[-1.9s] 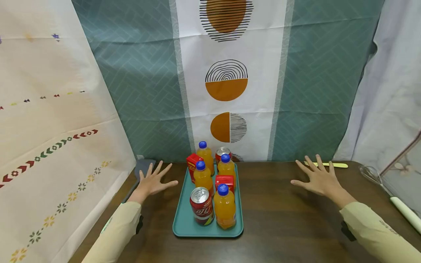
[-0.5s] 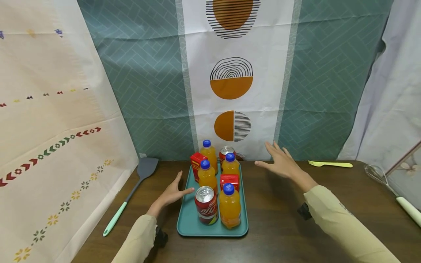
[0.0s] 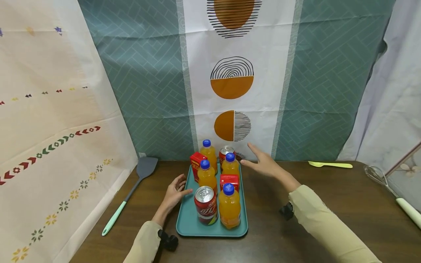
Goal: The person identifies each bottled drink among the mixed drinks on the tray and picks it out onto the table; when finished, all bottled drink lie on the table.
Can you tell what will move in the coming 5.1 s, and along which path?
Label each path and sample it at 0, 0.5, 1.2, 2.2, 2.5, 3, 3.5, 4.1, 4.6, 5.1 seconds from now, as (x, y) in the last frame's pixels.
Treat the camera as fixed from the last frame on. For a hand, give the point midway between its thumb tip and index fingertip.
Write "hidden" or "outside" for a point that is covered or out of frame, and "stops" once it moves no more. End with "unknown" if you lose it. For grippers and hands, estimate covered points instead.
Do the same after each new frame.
orange soda bottle with blue cap: (231, 169) (231, 169) (231, 169) (231, 170) (232, 167) (239, 159) (263, 163) (291, 163) (302, 165) (310, 166)
right hand: (243, 152) (229, 157) (226, 160) (227, 160) (228, 154) (237, 144) (264, 146) (293, 145) (306, 147) (316, 149)

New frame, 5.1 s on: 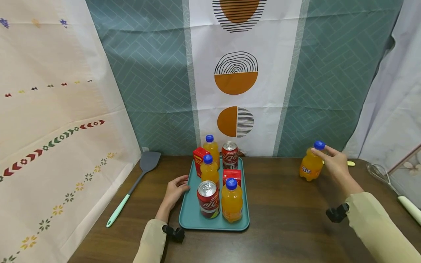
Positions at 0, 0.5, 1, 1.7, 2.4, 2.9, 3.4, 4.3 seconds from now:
right hand: (319, 146) (317, 148) (314, 148) (300, 126) (246, 123) (222, 128) (209, 138) (206, 142)

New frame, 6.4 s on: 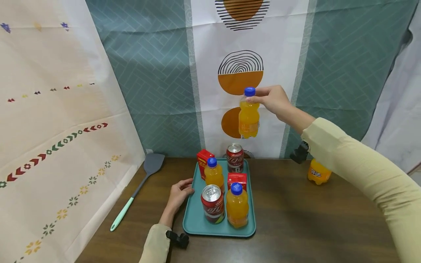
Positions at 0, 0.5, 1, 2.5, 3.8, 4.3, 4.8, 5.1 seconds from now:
orange soda bottle with blue cap: (249, 115) (270, 128) (289, 139) (295, 164) stops
right hand: (247, 95) (270, 108) (287, 121) (297, 147) (296, 147) (299, 135) (296, 130) (283, 132)

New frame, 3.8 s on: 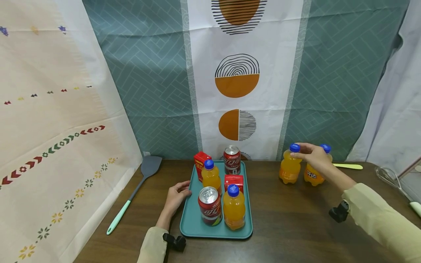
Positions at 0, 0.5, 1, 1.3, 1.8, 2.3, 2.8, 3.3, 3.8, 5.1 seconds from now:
right hand: (292, 148) (294, 137) (292, 132) (278, 134) (249, 144) (225, 155) (212, 162) (205, 162) stops

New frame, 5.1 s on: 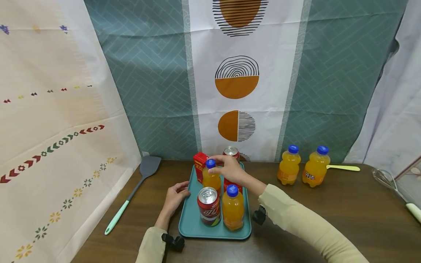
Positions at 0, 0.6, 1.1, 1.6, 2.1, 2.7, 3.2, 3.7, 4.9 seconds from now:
orange soda bottle with blue cap: (211, 178) (210, 175) (216, 166) (223, 144) (247, 137) (273, 151) (291, 162) (306, 174) (326, 186)
right hand: (206, 165) (206, 160) (211, 146) (222, 123) (245, 112) (273, 128) (294, 141) (310, 156) (330, 168)

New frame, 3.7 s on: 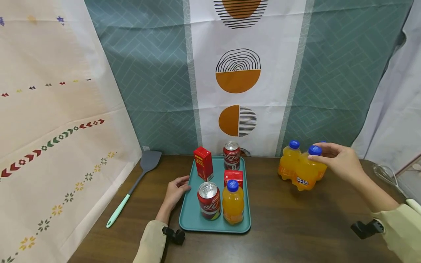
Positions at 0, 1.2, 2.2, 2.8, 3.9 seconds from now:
orange soda bottle with blue cap: (307, 170) (326, 182) stops
right hand: (312, 152) (331, 164) (333, 163) (331, 151) (265, 161)

